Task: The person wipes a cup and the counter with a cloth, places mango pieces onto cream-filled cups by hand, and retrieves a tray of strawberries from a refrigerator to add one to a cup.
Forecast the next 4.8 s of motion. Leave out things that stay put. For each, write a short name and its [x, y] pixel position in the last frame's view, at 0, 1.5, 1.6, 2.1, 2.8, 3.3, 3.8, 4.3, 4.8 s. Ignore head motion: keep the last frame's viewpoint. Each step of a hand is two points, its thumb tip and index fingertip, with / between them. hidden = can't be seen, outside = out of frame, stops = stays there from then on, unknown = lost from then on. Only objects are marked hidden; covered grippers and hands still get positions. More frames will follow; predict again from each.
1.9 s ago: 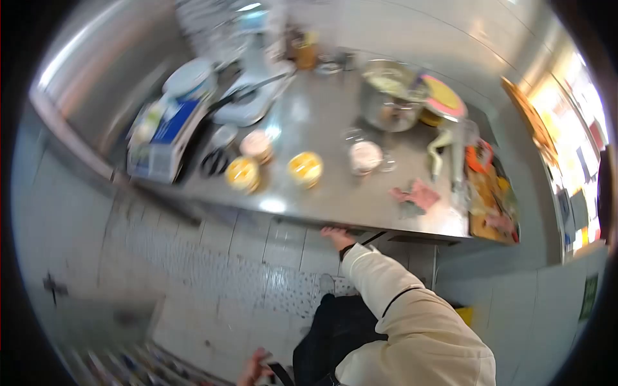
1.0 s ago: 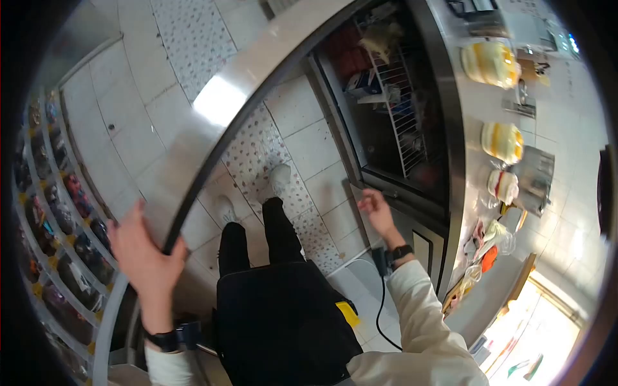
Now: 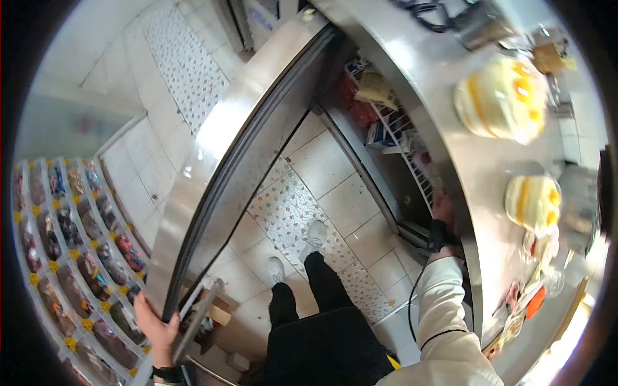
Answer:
stainless steel refrigerator door: [227, 164] outside hidden hidden hidden hidden hidden hidden hidden
white tray of strawberries: [425, 169] [375, 328] [371, 365] outside outside [507, 379] [524, 366] [548, 357] [555, 345]
red and white cardboard sleeve: hidden [376, 338] [376, 373] outside outside outside outside [507, 380] [512, 377]
clear plastic tray lid: hidden [376, 325] [373, 366] outside outside outside [530, 376] hidden hidden
red strawberry: hidden hidden hidden hidden hidden outside outside [522, 377] [529, 373]
left hand: [170, 310]/[142, 290] [245, 365]/[200, 342] outside/[248, 369] outside outside/[485, 375] outside/[520, 357] [521, 385]/[530, 346] unknown
right hand: [435, 195]/[442, 192] [404, 366]/[408, 335] outside/[413, 372] outside/[503, 384] outside outside/[486, 381] outside/[505, 371] outside/[527, 357] outside/[523, 366]

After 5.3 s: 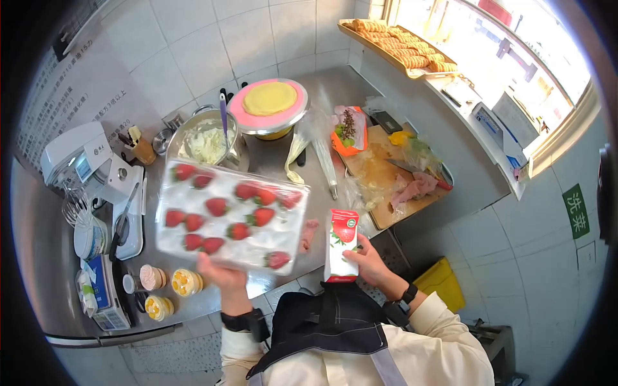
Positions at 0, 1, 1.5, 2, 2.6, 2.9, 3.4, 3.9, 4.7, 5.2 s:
white tray of strawberries: [232, 217] [300, 264] [311, 271] [304, 260] [282, 246] [289, 249] [283, 242] [271, 245] [276, 246] [272, 252]
red and white cardboard sleeve: [342, 245] [333, 214] stops
clear plastic tray lid: [232, 215] [300, 262] [310, 269] [294, 261] [382, 166] [385, 159] [381, 177] stops
red strawberry: [262, 216] [326, 284] [331, 290] [326, 274] [296, 257] [304, 262] [314, 253] [307, 251] [310, 250] [345, 232]
red strawberry: [289, 200] [339, 274] [345, 283] [339, 266] [320, 258] [328, 263] [341, 249] [330, 248] [337, 243] [330, 250]
left hand: [199, 253]/[209, 222] [245, 265]/[276, 244] [282, 260]/[296, 248] [278, 256]/[295, 246] [236, 245]/[258, 226] [251, 247]/[265, 230] [238, 247]/[255, 224] [238, 256]/[250, 229] [240, 251]/[255, 228] [228, 261]/[248, 233]
right hand: [345, 251]/[350, 232] [309, 224]/[303, 195] [330, 235]/[324, 193] [304, 213]/[291, 185] [370, 159]/[370, 153] [346, 177]/[340, 174] [350, 207]/[341, 196] [326, 239]/[321, 225] [322, 254]/[321, 236] [326, 240]/[322, 231]

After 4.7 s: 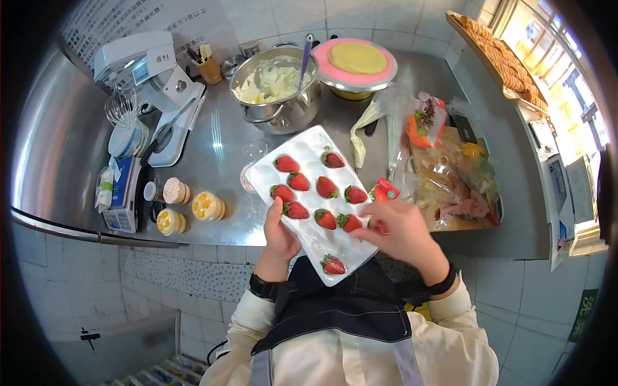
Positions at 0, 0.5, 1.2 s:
red strawberry: [351, 223] [395, 219] [407, 232]
left hand: [277, 195]/[302, 178] [260, 201]/[293, 180] [256, 204]/[289, 179]
right hand: [361, 233]/[369, 213] [371, 220]/[372, 209] [384, 233]/[383, 220]

